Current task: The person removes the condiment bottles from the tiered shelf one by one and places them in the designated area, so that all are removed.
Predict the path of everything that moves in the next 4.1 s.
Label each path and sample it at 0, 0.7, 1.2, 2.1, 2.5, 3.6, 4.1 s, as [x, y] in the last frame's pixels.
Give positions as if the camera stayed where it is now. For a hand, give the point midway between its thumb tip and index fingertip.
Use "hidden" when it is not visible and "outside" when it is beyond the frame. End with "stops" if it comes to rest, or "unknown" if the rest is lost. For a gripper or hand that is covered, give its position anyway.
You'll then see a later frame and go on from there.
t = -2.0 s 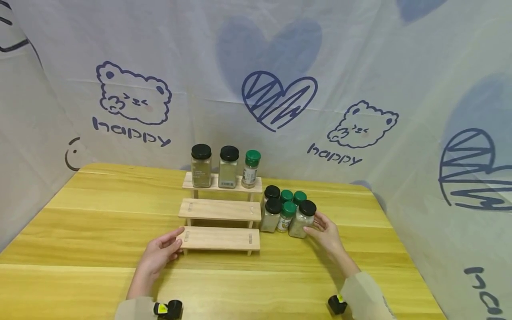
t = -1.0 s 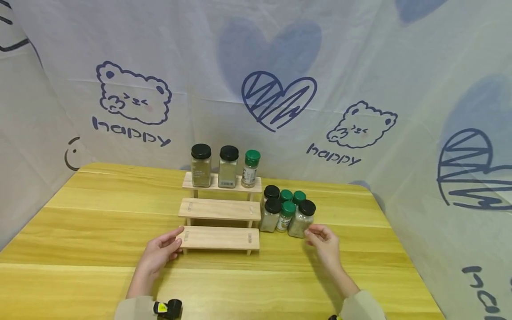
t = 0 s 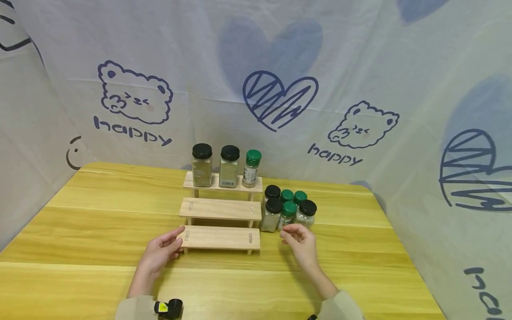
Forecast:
right hand: [279, 227] [267, 220] [263, 209] [264, 182] [264, 174] [254, 159] [255, 161]

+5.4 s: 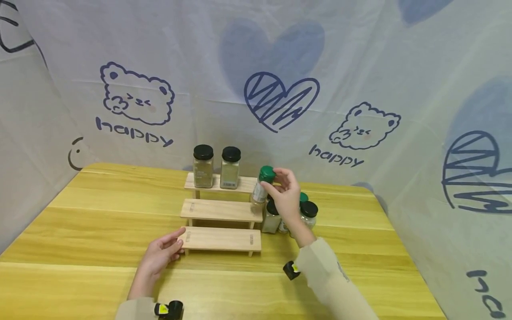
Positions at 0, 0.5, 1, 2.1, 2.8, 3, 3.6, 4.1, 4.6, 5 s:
small green-capped spice bottle: [263, 185] [268, 195] [272, 207] [276, 228] stops
right hand: [265, 175] [271, 187] [275, 200] [278, 220] [274, 223] [274, 223] [274, 222] [277, 222] [280, 227] [274, 229]

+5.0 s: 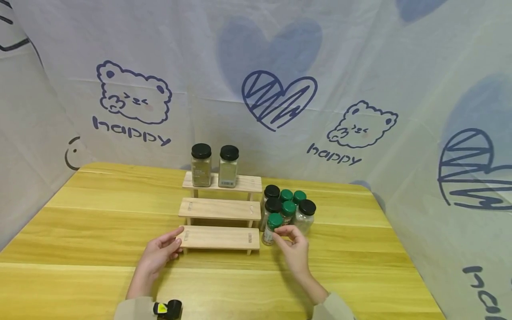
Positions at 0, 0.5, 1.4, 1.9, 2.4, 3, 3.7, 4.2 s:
right hand: [273, 228] [265, 229] [251, 223] [243, 215] [236, 202] [234, 181] [231, 170] [231, 161]

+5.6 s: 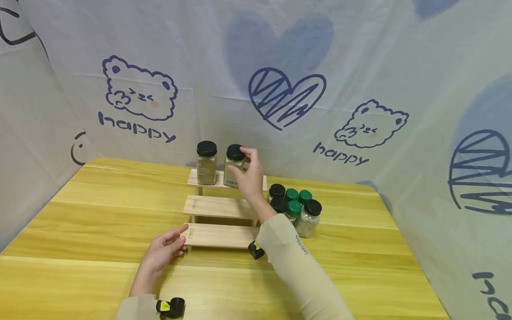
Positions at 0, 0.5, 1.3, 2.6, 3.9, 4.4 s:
black-capped jar of pale spice: [234, 165] [239, 164] [243, 182] [254, 216] [281, 246] [294, 246]
right hand: [233, 157] [241, 154] [245, 171] [258, 205] [285, 235] [296, 236]

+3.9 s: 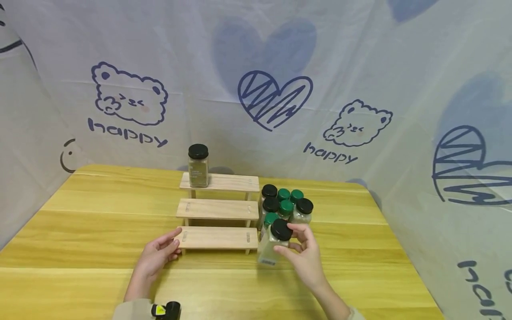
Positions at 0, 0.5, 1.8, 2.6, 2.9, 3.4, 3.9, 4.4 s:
black-capped jar of pale spice: [274, 244] [287, 243] [285, 234] [284, 232] stops
right hand: [277, 233] [289, 234] [285, 226] [283, 225] [284, 224] [284, 222] [288, 225] [284, 231]

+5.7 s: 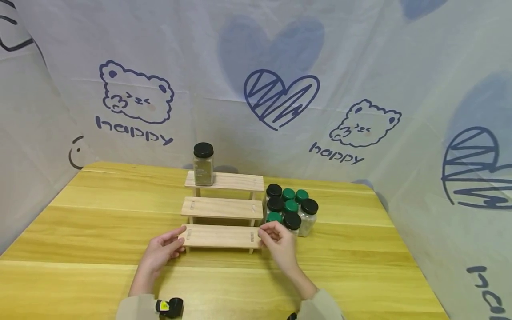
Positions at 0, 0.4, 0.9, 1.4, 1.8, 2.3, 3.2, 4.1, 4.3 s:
black-capped jar of brown spice: [203, 164] [203, 164] [203, 164] [203, 164] [203, 164] [203, 164] [205, 165] [222, 173] [227, 178]
right hand: [257, 227] [247, 218] [236, 200] [225, 178] [217, 162] [211, 153] [205, 157] [224, 165] [230, 169]

